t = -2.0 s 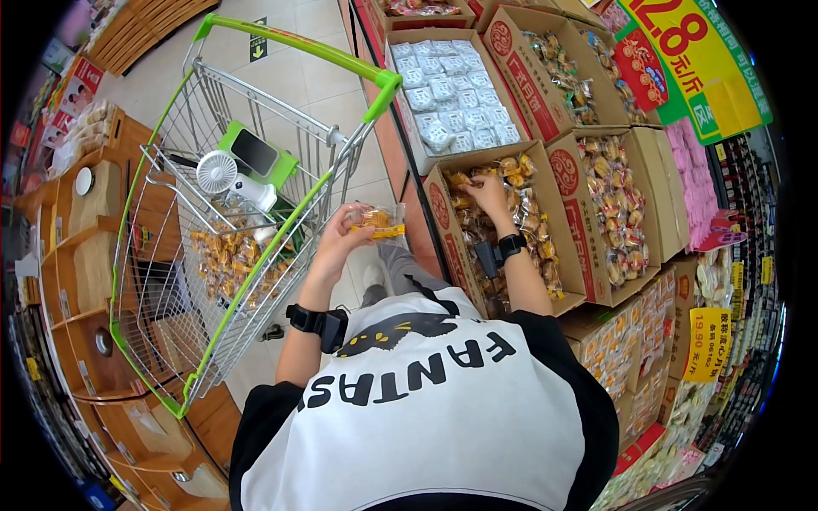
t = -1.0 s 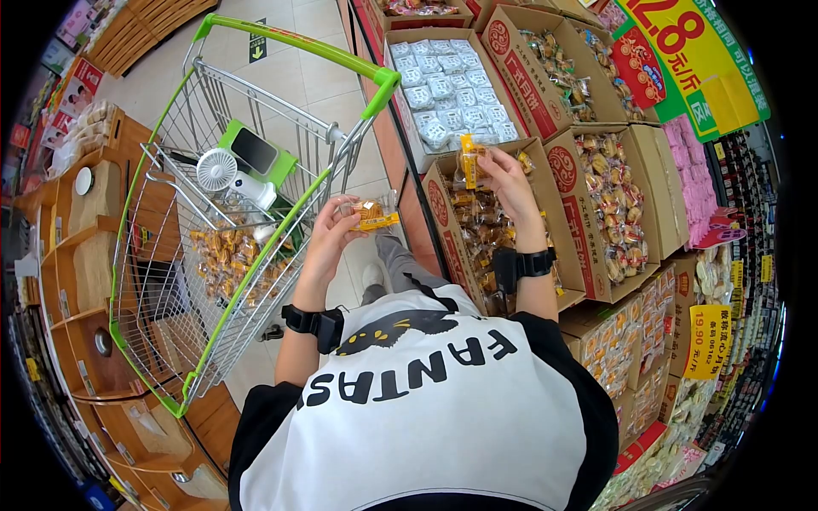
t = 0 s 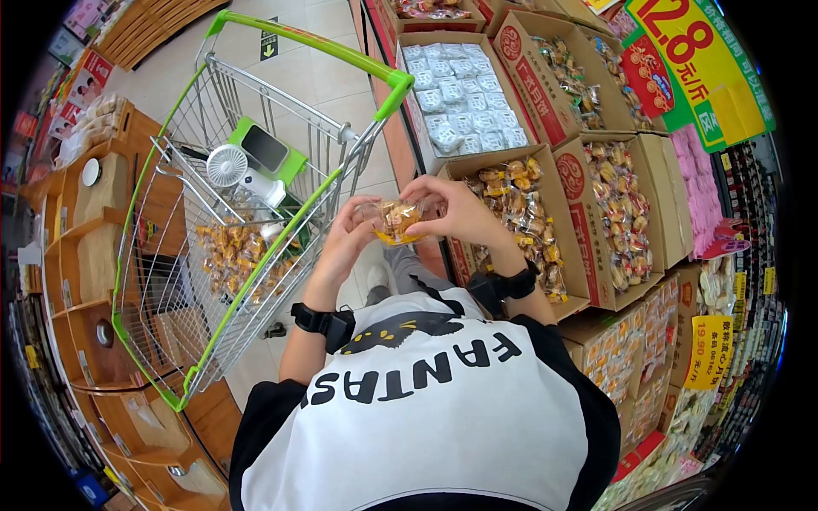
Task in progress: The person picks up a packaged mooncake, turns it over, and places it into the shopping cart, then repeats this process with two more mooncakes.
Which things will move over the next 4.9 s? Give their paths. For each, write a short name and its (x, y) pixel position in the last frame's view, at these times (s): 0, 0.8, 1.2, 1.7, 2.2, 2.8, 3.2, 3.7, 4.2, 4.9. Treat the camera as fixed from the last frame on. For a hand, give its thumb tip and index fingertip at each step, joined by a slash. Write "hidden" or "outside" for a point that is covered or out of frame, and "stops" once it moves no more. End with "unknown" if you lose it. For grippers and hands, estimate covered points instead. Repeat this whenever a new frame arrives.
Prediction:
yellow-wrapped mooncake: (390, 222) (378, 220) (352, 212) (269, 268) (260, 304) hidden hidden hidden hidden hidden
yellow-wrapped mooncake: (404, 213) (388, 211) (359, 227) (276, 274) (266, 310) hidden hidden hidden hidden hidden
left hand: (376, 217)/(377, 196) (371, 223)/(366, 189) (358, 246)/(336, 198) (273, 291)/(256, 267) (254, 316)/(256, 305) (200, 300)/(199, 291) (251, 280)/(252, 270) (337, 247)/(338, 226) (401, 228)/(410, 210) (393, 232)/(399, 218)
right hand: (411, 230)/(408, 199) (397, 224)/(405, 192) (368, 232)/(373, 184) (283, 272)/(275, 239) (264, 301)/(265, 282) (257, 269)/(237, 255) (303, 280)/(290, 282) (393, 240)/(380, 235) (485, 190)/(480, 181) (482, 202)/(480, 198)

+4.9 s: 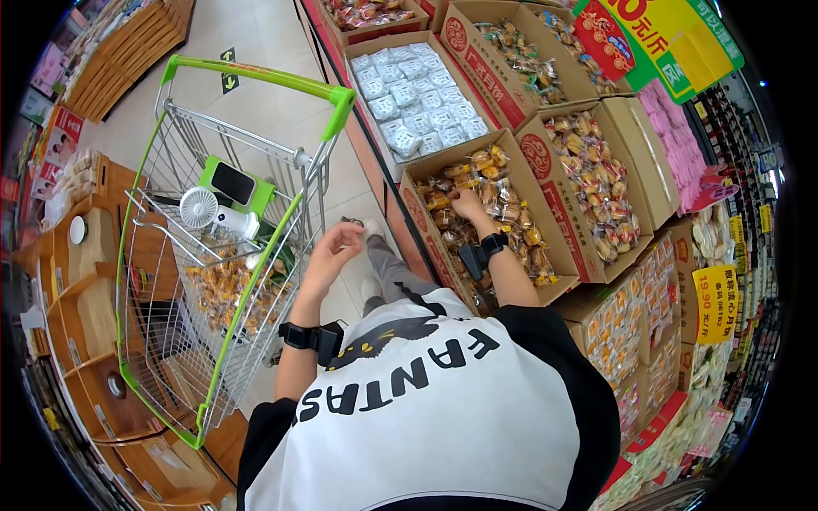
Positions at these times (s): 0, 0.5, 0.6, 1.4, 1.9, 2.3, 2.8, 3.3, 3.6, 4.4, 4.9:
yellow-wrapped mooncake: hidden hidden hidden (371, 211) (362, 214) (365, 219) (356, 238) (359, 244) (358, 244) (350, 246) (349, 246)
left hand: (359, 246)/(363, 231) (357, 245)/(358, 234) (357, 245)/(358, 234) (354, 235)/(356, 231) (353, 240)/(349, 234) (351, 245)/(346, 239) (348, 257)/(347, 241) (344, 248)/(348, 244) (344, 248)/(347, 243) (337, 250)/(341, 245) (336, 251)/(338, 244)
right hand: (453, 198)/(450, 194) (453, 191)/(454, 186) (454, 191)/(455, 187) (396, 204)/(389, 196) (388, 205)/(382, 196) (392, 206)/(387, 197) (376, 230)/(372, 223) (446, 184)/(444, 174) (455, 209)/(458, 204) (452, 212)/(452, 208) (470, 181)/(470, 181)

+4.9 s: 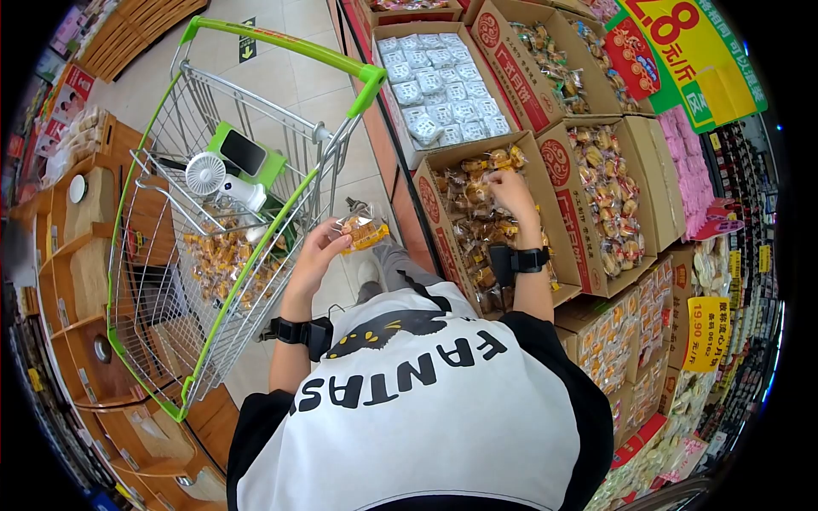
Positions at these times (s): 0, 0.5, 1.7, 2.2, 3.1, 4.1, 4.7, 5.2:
yellow-wrapped mooncake: (363, 230) (365, 231) (365, 231) (369, 219) (369, 228) (279, 248) (247, 305) (201, 304)
yellow-wrapped mooncake: (478, 190) (475, 192) (461, 168) (447, 173) (378, 216) (291, 263) (255, 311) (209, 309)
left hand: (349, 233)/(351, 227) (351, 236)/(353, 231) (353, 237)/(355, 227) (356, 216)/(360, 216) (355, 212)/(361, 200) (297, 275)/(270, 238) (248, 320)/(234, 305) (200, 315)/(189, 304)
right hand: (489, 178)/(489, 178) (486, 180)/(483, 180) (473, 157)/(494, 173) (459, 167)/(484, 170) (390, 226)/(400, 203) (307, 269)/(286, 228) (249, 307)/(253, 286) (208, 306)/(208, 283)

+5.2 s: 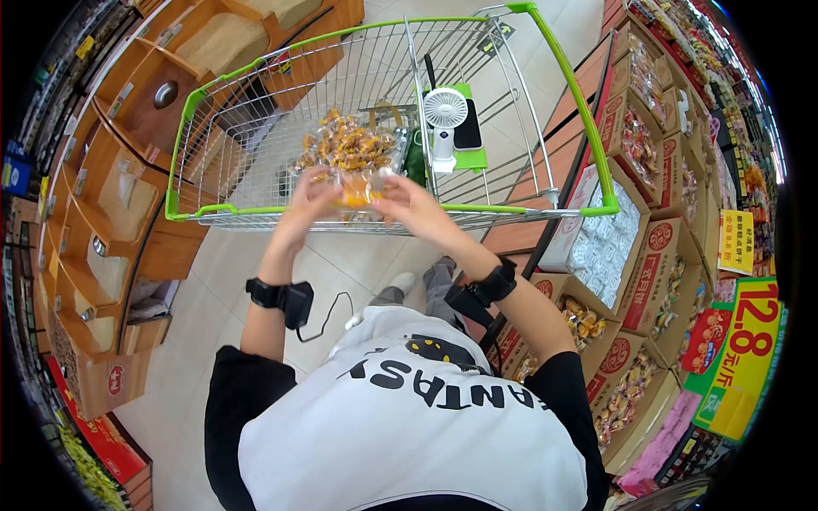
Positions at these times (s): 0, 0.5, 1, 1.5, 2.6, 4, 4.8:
yellow-wrapped mooncake: hidden hidden hidden hidden hidden (598, 311) (546, 302)
left hand: (342, 192)/(333, 170) (347, 175)/(355, 171) (469, 220)/(476, 221) (519, 281)/(533, 275) (524, 301)/(538, 292) (523, 296)/(535, 289) (541, 287)/(537, 289)
right hand: (373, 200)/(377, 180) (435, 243)/(429, 224) (492, 278)/(487, 265) (557, 307)/(559, 296) (573, 345)/(574, 342) (603, 318)/(607, 314) (563, 302)/(556, 297)

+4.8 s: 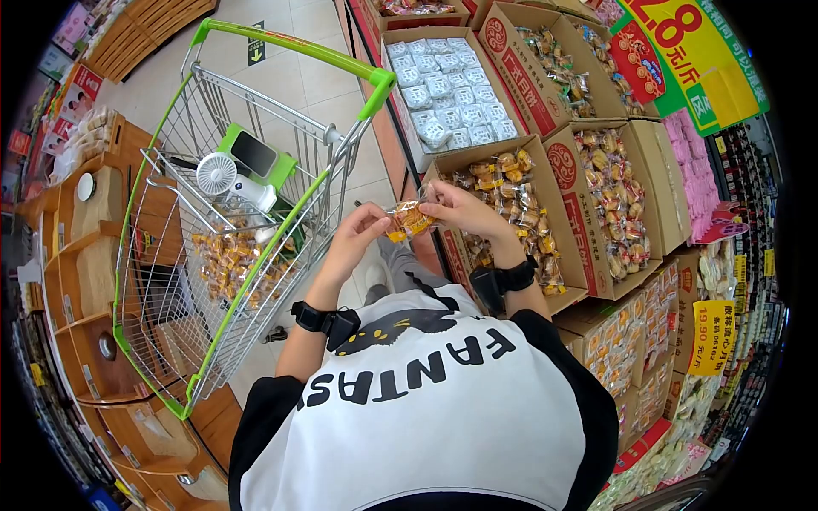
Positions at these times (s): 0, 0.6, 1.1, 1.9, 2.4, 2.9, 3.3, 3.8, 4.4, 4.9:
yellow-wrapped mooncake: (409, 220) (405, 221) (399, 219) (395, 223) (387, 223) (385, 224) (390, 224) (390, 224) (370, 220) (342, 208)
yellow-wrapped mooncake: hidden hidden hidden hidden (479, 171) (486, 180) (487, 182) (462, 179) (391, 211) (356, 221)
left hand: (386, 217)/(387, 221) (378, 215)/(383, 223) (374, 212)/(375, 214) (385, 226)/(375, 212) (377, 229)/(368, 215) (375, 229)/(366, 215) (379, 230)/(370, 214) (380, 229)/(370, 215) (370, 225)/(359, 205) (347, 242)/(327, 205)
right hand: (423, 203)/(418, 203) (417, 192)/(420, 210) (412, 192)/(412, 206) (493, 167)/(496, 153) (479, 178)/(479, 155) (483, 169)/(490, 168) (490, 168)/(498, 180) (466, 168)/(463, 167) (405, 219)/(399, 191) (370, 231)/(363, 202)

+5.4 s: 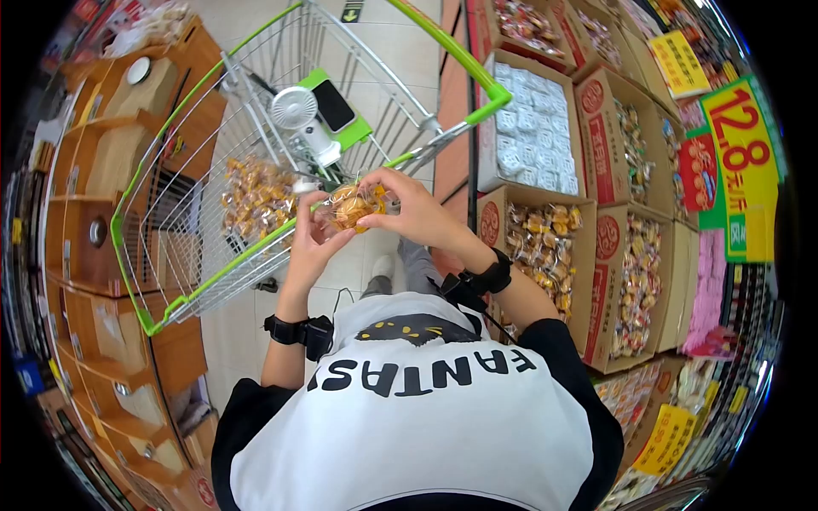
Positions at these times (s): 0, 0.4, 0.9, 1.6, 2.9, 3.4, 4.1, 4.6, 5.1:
yellow-wrapped mooncake: (345, 198) (294, 236) (272, 250) hidden hidden hidden hidden hidden hidden
yellow-wrapped mooncake: (354, 211) (304, 241) (280, 255) hidden hidden hidden hidden hidden hidden
yellow-wrapped mooncake: hidden hidden hidden hidden hidden (535, 223) (534, 220) (539, 224) (492, 213)
left hand: (352, 231)/(328, 191) (291, 248)/(275, 227) (271, 259)/(258, 240) (286, 230)/(290, 222) (441, 214)/(450, 214) (440, 215)/(447, 216) (431, 218)/(439, 217) (429, 218)/(437, 217) (473, 224)/(476, 199)
right hand: (364, 221)/(367, 188) (305, 239)/(307, 214) (281, 247)/(284, 227) (344, 245)/(332, 235) (534, 219)/(534, 220) (535, 230)/(542, 214) (535, 225)/(540, 210) (549, 229)/(547, 212) (517, 232)/(503, 194)

